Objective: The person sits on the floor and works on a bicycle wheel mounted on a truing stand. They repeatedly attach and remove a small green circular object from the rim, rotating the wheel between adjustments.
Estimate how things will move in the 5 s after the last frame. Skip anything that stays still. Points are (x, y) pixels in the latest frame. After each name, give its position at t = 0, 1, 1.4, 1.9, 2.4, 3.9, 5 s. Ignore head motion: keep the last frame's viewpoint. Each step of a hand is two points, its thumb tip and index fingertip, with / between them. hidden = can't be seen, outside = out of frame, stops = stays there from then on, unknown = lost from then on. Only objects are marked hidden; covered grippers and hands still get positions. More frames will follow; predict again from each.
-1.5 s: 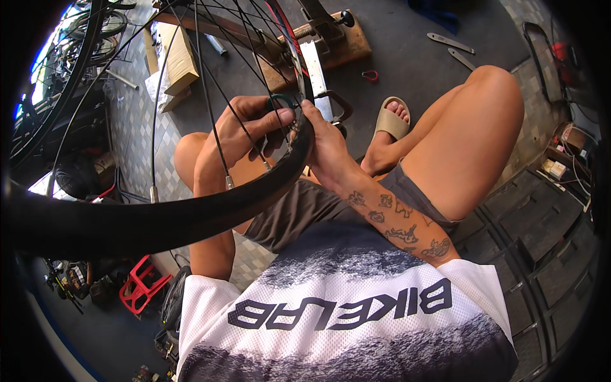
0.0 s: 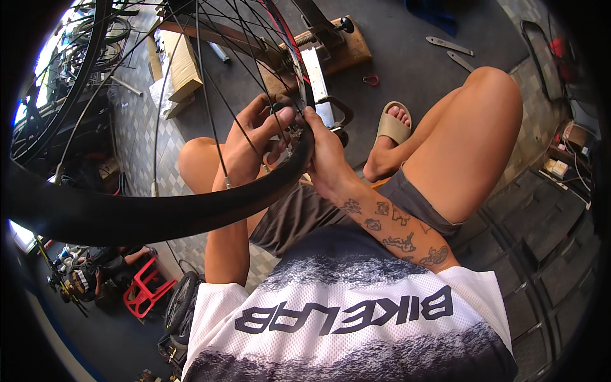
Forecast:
black spoked bicycle wheel: (172, 110) (344, 8) (359, 11) (365, 11) (352, 13) (170, 86) (174, 103)
left hand: (286, 112)/(292, 109) (292, 91)/(295, 89) (293, 80)/(279, 55) (295, 70)/(288, 47) (296, 61)/(289, 41) (282, 106)/(287, 92) (298, 97)/(290, 96)
right hand: (315, 107)/(289, 127) (311, 92)/(313, 87) (310, 88)/(317, 97) (320, 69)/(331, 68) (306, 101)/(308, 98) (319, 103)/(295, 123) (317, 100)/(299, 110)

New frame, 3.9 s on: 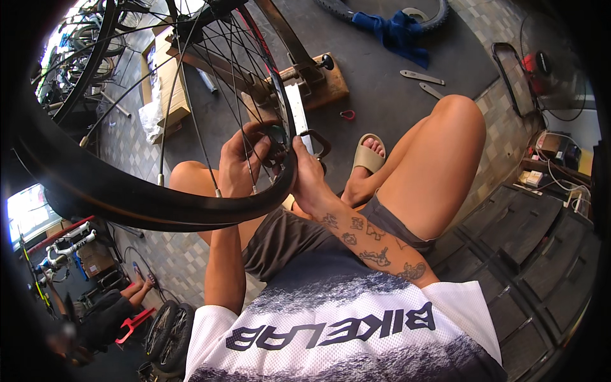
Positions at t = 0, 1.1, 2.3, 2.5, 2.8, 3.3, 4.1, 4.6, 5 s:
black spoked bicycle wheel: (167, 110) (170, 127) (171, 136) (168, 133) (166, 134) (167, 131) (169, 140) (168, 134) (169, 134)
small green round spoke wrench: (274, 136) (269, 132) (273, 143) (264, 149) (254, 147) (272, 143) (273, 142) (268, 145) (265, 141)
left hand: (269, 137)/(273, 125) (284, 130)/(276, 129) (282, 142)/(271, 142) (261, 140)/(256, 142) (253, 146)/(248, 149) (274, 149)/(264, 149) (288, 149)/(285, 156) (278, 150)/(276, 157) (277, 145)/(277, 153)
right hand: (301, 136)/(279, 154) (299, 133)/(283, 142) (303, 136)/(286, 154) (301, 129)/(285, 148) (301, 132)/(278, 156) (298, 133)/(282, 158) stops

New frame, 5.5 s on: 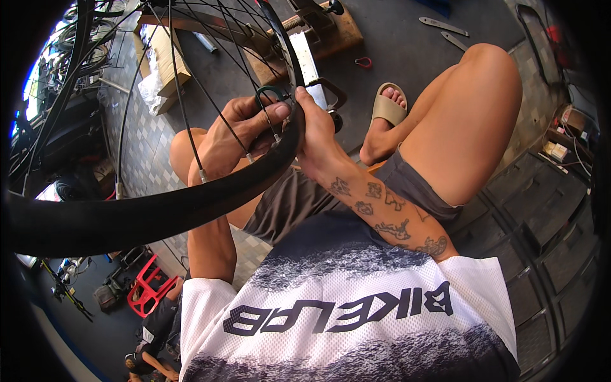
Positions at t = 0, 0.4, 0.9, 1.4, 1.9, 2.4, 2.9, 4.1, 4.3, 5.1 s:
black spoked bicycle wheel: (162, 115) (165, 115) (160, 106) (156, 107) outside outside outside outside outside outside
small green round spoke wrench: (270, 96) (270, 97) (269, 99) (274, 98) (283, 94) hidden hidden hidden hidden hidden
left hand: (286, 105)/(285, 124) (289, 107)/(282, 122) (265, 91)/(278, 95) (258, 100)/(270, 103) (273, 93)/(292, 76) (283, 82)/(288, 76) (290, 78)/(289, 83) (278, 84)/(288, 72) (287, 74)/(288, 73) (270, 55)/(273, 42)
right hand: (303, 89)/(280, 104) (304, 86)/(286, 110) (300, 89)/(281, 107) (315, 90)/(295, 114) (353, 92)/(342, 105) (301, 89)/(305, 72) (302, 90)/(297, 80) (298, 80)/(292, 72) (301, 84)/(295, 76) (302, 74)/(299, 70)

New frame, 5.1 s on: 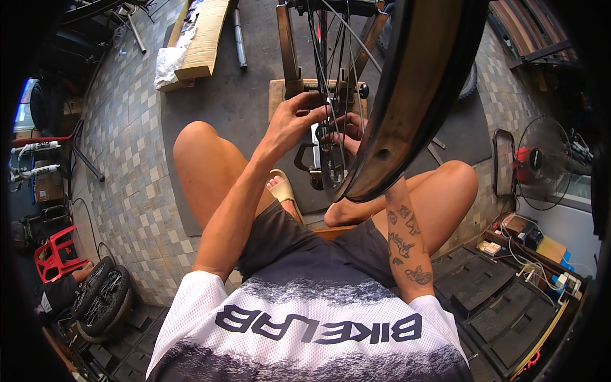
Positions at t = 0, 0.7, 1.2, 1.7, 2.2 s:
black spoked bicycle wheel: (396, 95) (385, 97) (387, 97) (382, 99) (386, 97)
left hand: (327, 109)/(324, 97) (329, 112)/(326, 99) (329, 112)/(327, 101) (326, 109)/(328, 101) (330, 112)/(330, 112)

